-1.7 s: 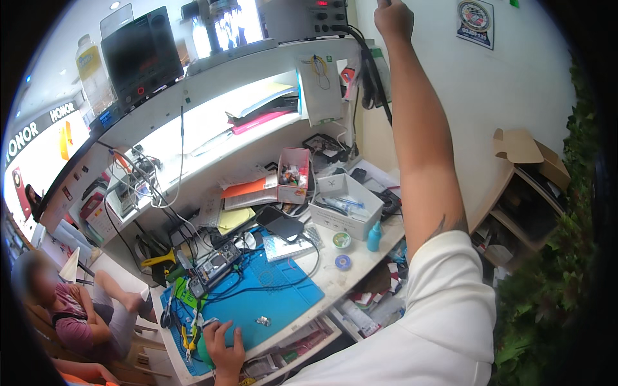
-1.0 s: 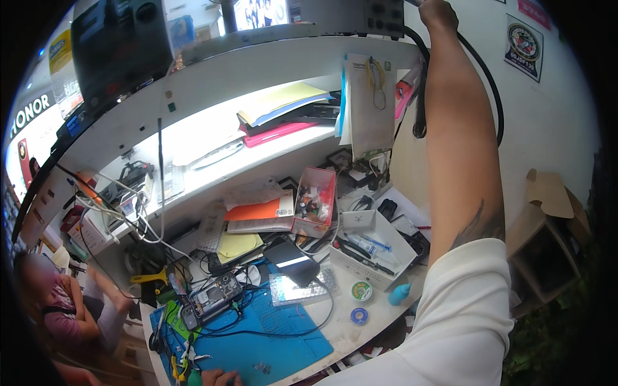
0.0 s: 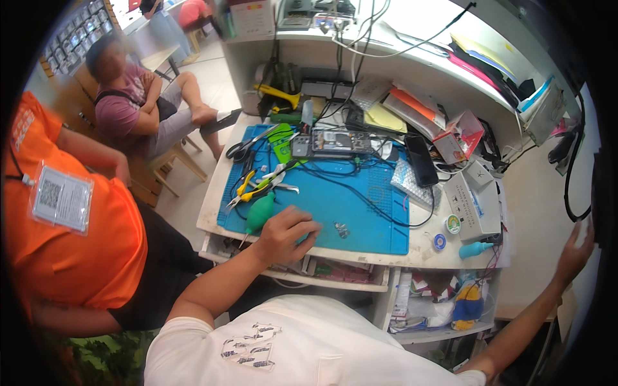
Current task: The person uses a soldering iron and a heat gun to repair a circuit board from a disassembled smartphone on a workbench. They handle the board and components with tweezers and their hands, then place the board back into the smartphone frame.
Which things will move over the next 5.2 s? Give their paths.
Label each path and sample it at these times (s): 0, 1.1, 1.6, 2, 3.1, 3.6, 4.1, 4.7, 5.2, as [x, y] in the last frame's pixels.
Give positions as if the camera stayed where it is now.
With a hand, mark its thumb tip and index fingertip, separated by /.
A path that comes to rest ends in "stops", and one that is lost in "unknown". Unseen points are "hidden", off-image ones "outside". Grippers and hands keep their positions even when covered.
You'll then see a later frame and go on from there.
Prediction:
green rubber air blower: [259, 212] [338, 200] [338, 199] [343, 206] [338, 204] [351, 218] [331, 199] [342, 203] [337, 197]
left hand: [311, 233]/[315, 228] [341, 178]/[347, 183] [351, 179]/[341, 187] [357, 189]/[344, 195] [350, 186]/[339, 191] [366, 202]/[354, 206] [347, 187]/[338, 193] [355, 187]/[351, 192] [349, 178]/[340, 187]
right hand: [570, 229]/[579, 220] [339, 240]/[348, 236] [334, 243]/[347, 233] [335, 243]/[349, 230] [337, 242]/[348, 233] [338, 242]/[351, 229] [339, 239]/[346, 235] [359, 230]/[359, 227] [357, 234]/[356, 229]

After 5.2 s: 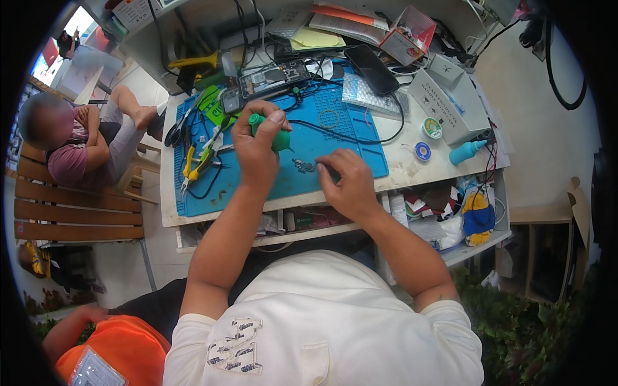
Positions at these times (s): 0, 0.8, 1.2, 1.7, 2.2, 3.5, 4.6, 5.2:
green rubber air blower: [274, 136] [273, 142] [266, 130] [224, 154] [268, 132] [284, 143] [260, 145] [275, 144]
small circuit board: [304, 166] [302, 163] [302, 164] [291, 158] [297, 163] [297, 163] [294, 172] [294, 170]
left hand: [281, 110]/[275, 124] [274, 116]/[271, 128] [291, 124]/[277, 132] [248, 139]/[239, 148] [270, 106]/[269, 111] [286, 113]/[281, 127] [256, 115]/[254, 125] [285, 115]/[279, 128]
right hand: [321, 169]/[319, 164] [312, 173]/[315, 166] [307, 174]/[312, 163] [297, 165]/[297, 159] [293, 187]/[312, 135] [301, 179]/[309, 144] [301, 182]/[305, 168] [299, 185]/[304, 150]

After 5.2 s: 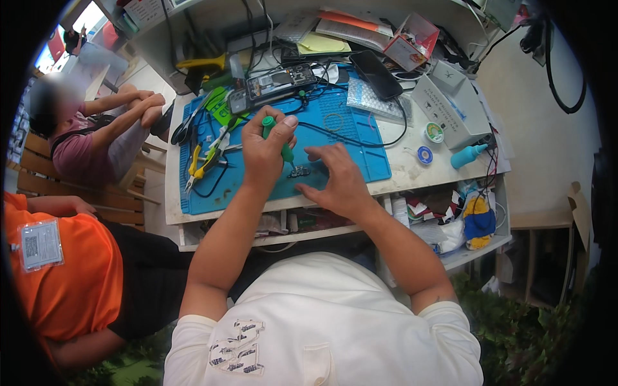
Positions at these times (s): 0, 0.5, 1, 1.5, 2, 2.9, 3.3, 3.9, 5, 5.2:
green rubber air blower: [281, 145] [283, 141] [285, 140] [249, 219] [254, 228] stops
small circuit board: [298, 172] [298, 172] [298, 172] [299, 173] [300, 162] [298, 158] [312, 158] [285, 164] [238, 185] [238, 185]
open smartphone frame: [281, 82] [281, 82] [281, 82] [281, 82] [281, 82] [282, 77] [294, 150] [289, 172] stops
left hand: [291, 117]/[285, 129] [289, 111]/[285, 122] [290, 111]/[287, 123] [265, 228]/[262, 213] [262, 191]/[254, 163] [271, 98]/[266, 66] [283, 173]/[281, 129] [273, 159]/[277, 149] [241, 199]/[235, 174] [240, 198]/[234, 176]
right hand: [303, 187]/[308, 152] [303, 186]/[308, 153] [303, 185]/[308, 153] [308, 180]/[308, 167] [307, 168]/[311, 161] [304, 166]/[307, 159] [313, 165]/[319, 157] [288, 179]/[292, 167] [272, 193]/[266, 181] [272, 192]/[267, 182]

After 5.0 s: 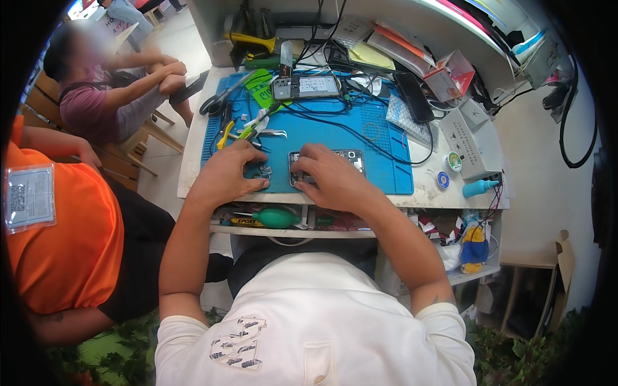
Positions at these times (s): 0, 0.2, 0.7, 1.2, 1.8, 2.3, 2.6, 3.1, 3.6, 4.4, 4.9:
small circuit board: [264, 171] [264, 171] [287, 159] [296, 158] [292, 162] [266, 173] [267, 172] [267, 169] [268, 171] stops
left hand: [265, 186]/[263, 159] [264, 185]/[261, 160] [289, 164]/[289, 145] [296, 149]/[298, 140] [290, 157]/[292, 144] [264, 186]/[261, 162] [264, 185]/[263, 161] [268, 183]/[264, 160] [267, 186]/[263, 158] [259, 186]/[260, 158] [271, 185]/[274, 161]
right hand: [299, 185]/[295, 173] [300, 184]/[297, 174] [307, 188]/[303, 165] [305, 187]/[302, 170] [301, 185]/[296, 178] [308, 191]/[299, 186] [306, 199]/[300, 188] [304, 194]/[304, 187] [303, 194]/[292, 169] [303, 194]/[299, 168] [303, 193]/[300, 170]

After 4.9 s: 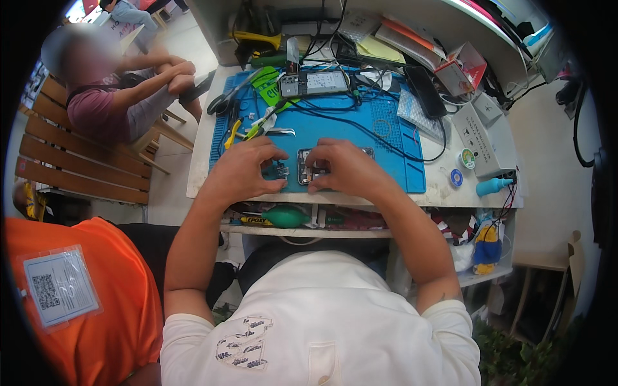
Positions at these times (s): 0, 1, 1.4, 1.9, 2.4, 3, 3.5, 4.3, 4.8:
small circuit board: [281, 170] [303, 167] [305, 168] [304, 169] [305, 170] stops
left hand: [280, 184]/[283, 159] [298, 185]/[307, 149] [300, 182]/[304, 157] [301, 184]/[305, 157] [302, 183]/[303, 161] [300, 182]/[303, 163] [301, 170]/[302, 163] stops

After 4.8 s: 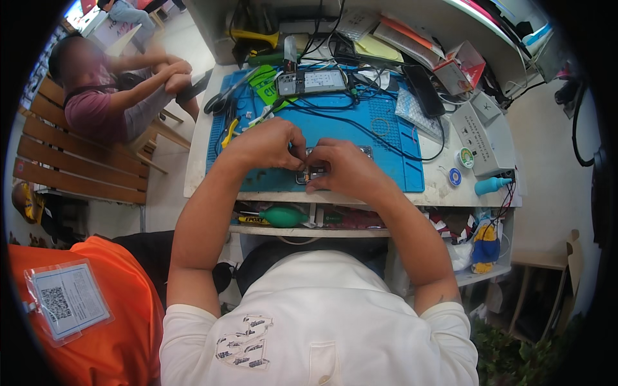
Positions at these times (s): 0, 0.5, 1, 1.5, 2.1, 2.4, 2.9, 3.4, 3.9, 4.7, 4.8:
small circuit board: [302, 174] [302, 172] [301, 168] [301, 176] [311, 183] stops
open smartphone frame: [334, 165] [335, 164] [329, 163] [321, 162] [324, 154] stops
left hand: [297, 170]/[298, 158] [297, 171]/[296, 159] [299, 170]/[304, 145] [294, 176]/[287, 161] [307, 183]/[296, 171] [307, 184]/[301, 174] [301, 187]/[302, 175] [299, 186]/[301, 176] stops
right hand: [311, 190]/[309, 168] [309, 198]/[311, 164] [343, 183]/[327, 151] [341, 175]/[314, 150] [337, 190]/[327, 164] [319, 205]/[319, 194] [316, 199]/[316, 188] stops

